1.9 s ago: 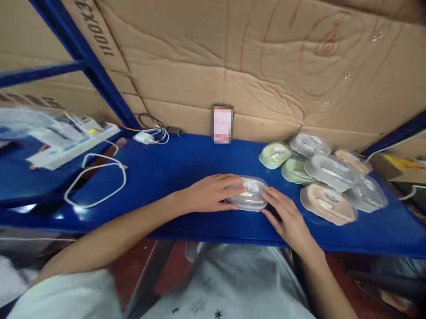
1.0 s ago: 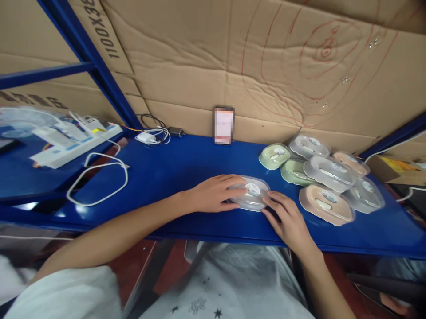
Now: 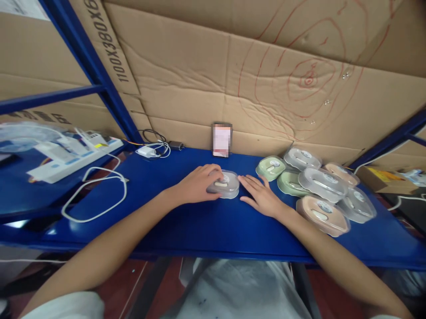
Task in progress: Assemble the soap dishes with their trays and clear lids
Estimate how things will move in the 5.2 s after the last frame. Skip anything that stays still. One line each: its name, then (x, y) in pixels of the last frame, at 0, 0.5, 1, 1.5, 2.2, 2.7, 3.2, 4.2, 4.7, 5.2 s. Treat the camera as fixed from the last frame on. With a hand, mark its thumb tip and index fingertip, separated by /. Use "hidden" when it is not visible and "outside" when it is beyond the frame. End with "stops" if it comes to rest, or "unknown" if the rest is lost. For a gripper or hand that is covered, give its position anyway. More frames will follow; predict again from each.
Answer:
gray soap dish body: (224, 186) (189, 169) (192, 166) (194, 166) (179, 173) stops
clear soap dish lid: (224, 181) (188, 158) (185, 154) (185, 154) (185, 154) (185, 154) (185, 154) hidden hidden hidden
green soap dish body: (271, 169) (255, 175) (246, 170) (245, 172) (258, 175) stops
clear soap dish lid: (272, 165) (256, 169) (246, 165) (243, 159) (243, 159) (243, 159) hidden hidden hidden hidden
gray soap dish body: (323, 186) (323, 186) (323, 186) (323, 186) (295, 175) (271, 166) (226, 172) (253, 161) stops
clear soap dish lid: (324, 181) (324, 181) (324, 181) (324, 181) (295, 169) (272, 161) (243, 148) (237, 160) (237, 160) hidden
cream soap dish tray: hidden hidden hidden hidden hidden hidden hidden (186, 146) (194, 153) (194, 153)
green soap dish body: (291, 184) (291, 184) (291, 184) (291, 184) (291, 184) (291, 184) (291, 184) (291, 184) (292, 184) (279, 182)
clear soap dish lid: (292, 180) (292, 180) (292, 180) (292, 180) (292, 180) hidden hidden hidden (293, 180) (280, 178)
left hand: (221, 196)/(222, 182) (190, 160)/(186, 155) (197, 174)/(198, 169) (201, 168)/(203, 163) (201, 177)/(210, 173) (228, 195)/(228, 163) (227, 181)/(220, 157) (193, 149)/(175, 135) (195, 159)/(189, 149) (227, 201)/(234, 191)
right hand: (242, 196)/(237, 178) (260, 180)/(258, 168) (248, 172)/(246, 162) (244, 181)/(243, 174) (285, 176)/(286, 158) (267, 180)/(273, 151) (239, 162)/(237, 139) (259, 163)/(252, 162) (295, 181)/(296, 169) (281, 189)/(276, 170)

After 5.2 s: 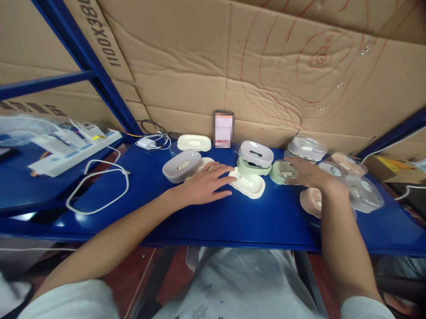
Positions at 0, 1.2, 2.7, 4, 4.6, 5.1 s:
gray soap dish body: (256, 153) (256, 153) (205, 158) (203, 154) stops
green soap dish body: (284, 173) (270, 164) stops
clear soap dish lid: (285, 168) (269, 154) hidden hidden hidden hidden
pink soap dish body: (312, 202) (312, 202) (299, 198) (270, 149) stops
gray soap dish body: (308, 150) (308, 150) (308, 150) (300, 153) (257, 154) (235, 156)
clear soap dish lid: (309, 145) (309, 145) (309, 145) (301, 148) (260, 145) (260, 142)
left hand: (231, 192)/(237, 181) (232, 189)/(239, 172) (223, 171)/(234, 161) (183, 142)/(183, 141) (242, 183)/(229, 137) (235, 173)/(223, 140)
right hand: (286, 179)/(281, 160) (306, 176)/(300, 164) (295, 203)/(292, 191) (296, 153)/(300, 142) (260, 168)/(259, 147) (259, 143)/(257, 133)

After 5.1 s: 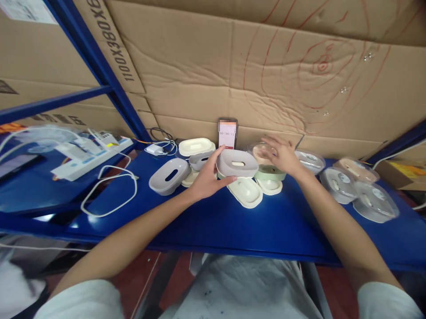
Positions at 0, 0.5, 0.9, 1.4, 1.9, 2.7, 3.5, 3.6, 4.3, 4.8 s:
gray soap dish body: (237, 163) (237, 152) (237, 160) (241, 167) stops
cream soap dish tray: hidden (232, 167) (194, 141) (195, 146) stops
gray soap dish body: (310, 163) (310, 163) (310, 163) (306, 165) (303, 167) hidden (296, 162) (299, 165) stops
gray soap dish body: (338, 186) (338, 186) (338, 186) (338, 186) (338, 186) (338, 186) (338, 186) (338, 186) (330, 187) (256, 167)
clear soap dish lid: (340, 180) (340, 180) (340, 180) (340, 180) (340, 180) (340, 180) (340, 180) (339, 179) (331, 176) (259, 158)
left hand: (237, 179)/(226, 146) (233, 178)/(223, 140) (196, 144)/(188, 134) (225, 166)/(224, 151) (239, 196)/(246, 183) (238, 195)/(242, 187) (238, 196)/(240, 190) (238, 196)/(241, 190) (238, 195)/(242, 191) (261, 177)/(246, 145)
right hand: (262, 149)/(261, 139) (246, 164)/(240, 155) (242, 171)/(237, 164) (289, 156)/(283, 147) (298, 169)/(303, 155) unknown

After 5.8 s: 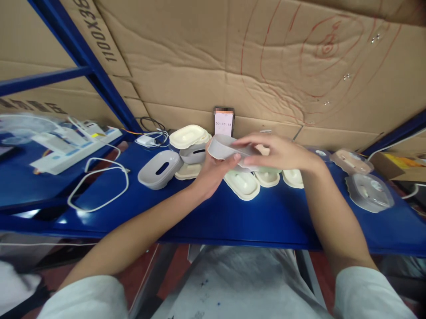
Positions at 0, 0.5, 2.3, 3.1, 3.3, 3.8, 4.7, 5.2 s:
gray soap dish body: (233, 152) (264, 120) (274, 129) stops
cream soap dish tray: hidden (233, 153) (184, 144) stops
gray soap dish body: (369, 194) (369, 194) (283, 180) (204, 141) (181, 130) (229, 148) stops
clear soap dish lid: (372, 188) (372, 188) (286, 170) (195, 140) stops
cream soap dish tray: hidden hidden hidden hidden (186, 149) (171, 124) (207, 191) (202, 198)
pink soap dish body: (352, 163) (352, 163) (352, 163) (352, 163) (352, 163) (352, 163) (343, 159) (344, 193)
clear soap dish lid: (353, 159) (353, 159) (353, 159) (353, 159) (353, 159) (353, 159) (344, 155) (345, 188)
left hand: (241, 155)/(224, 132) (245, 160)/(221, 132) (244, 182)/(234, 137) unknown
right hand: (243, 156)/(234, 148) (264, 132)/(258, 126) (281, 192)/(297, 160) (187, 143)/(192, 112) (197, 146)/(186, 133) (236, 151)/(231, 150) (328, 159)/(338, 151) (346, 195)/(342, 183)

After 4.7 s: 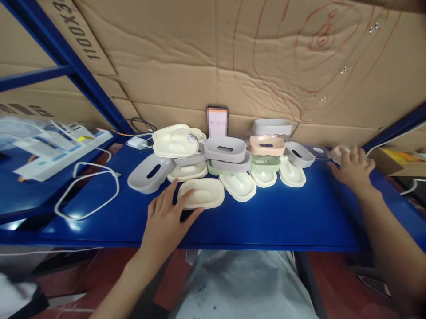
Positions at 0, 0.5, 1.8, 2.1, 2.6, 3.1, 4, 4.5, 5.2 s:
gray soap dish body: (299, 154) (299, 154) (299, 154) (299, 154) (299, 154) (299, 154) (323, 157) (323, 205) (250, 223)
cream soap dish tray: (201, 193) (196, 201) stops
pink soap dish body: (341, 156) (343, 191) (246, 217) (209, 191) (201, 183) stops
clear soap dish lid: (343, 152) (344, 186) (296, 182) stops
cream soap dish tray: hidden hidden (253, 245) (244, 224) (266, 209) (268, 209) (268, 209) (255, 225) hidden
left hand: (199, 206)/(193, 190) (227, 236)/(235, 222) (247, 236)/(248, 232) (209, 208)/(213, 202) (201, 205)/(209, 202) (208, 213)/(215, 212) (249, 263)/(259, 236) (239, 241)/(239, 238) (241, 244)/(246, 232)
right hand: (326, 156)/(336, 148) (344, 194)/(341, 181) (266, 248)/(259, 234) (265, 240)/(250, 233) (288, 225)/(281, 210) (308, 195)/(301, 180) (353, 163)/(349, 162) (330, 231)/(335, 218) (276, 240)/(268, 221)

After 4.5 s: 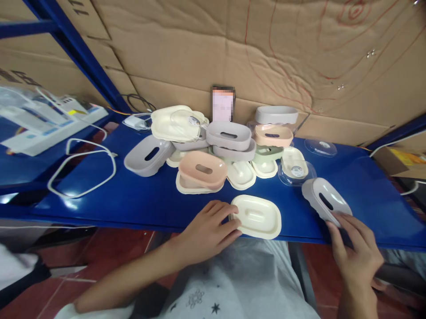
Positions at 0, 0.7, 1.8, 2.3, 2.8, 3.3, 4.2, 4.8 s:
gray soap dish body: (328, 200) (252, 214) (249, 220) (249, 221) (327, 199) (339, 175) stops
cream soap dish tray: (294, 163) (294, 163) (294, 163) (294, 163) (294, 163) (293, 163) (241, 220) (239, 228)
pink soap dish body: (203, 170) (203, 170) (203, 170) (203, 170) (203, 170) (203, 170) (202, 170) (243, 209)
clear soap dish lid: (298, 173) (298, 173) (251, 213) (250, 214) (330, 193) (341, 169) stops
left hand: (238, 230)/(237, 227) (239, 234)/(246, 222) (239, 236)/(243, 202) (238, 236)/(245, 206) (236, 232)/(244, 210) (235, 232)/(244, 216) (240, 245)/(244, 232) (240, 234)/(245, 212)
right hand: (328, 227)/(335, 214) (275, 232)/(268, 213) (260, 236)/(254, 222) (261, 237)/(255, 223) (331, 214)/(337, 198) (290, 180)/(290, 167) (212, 189)/(209, 179) (262, 232)/(253, 218)

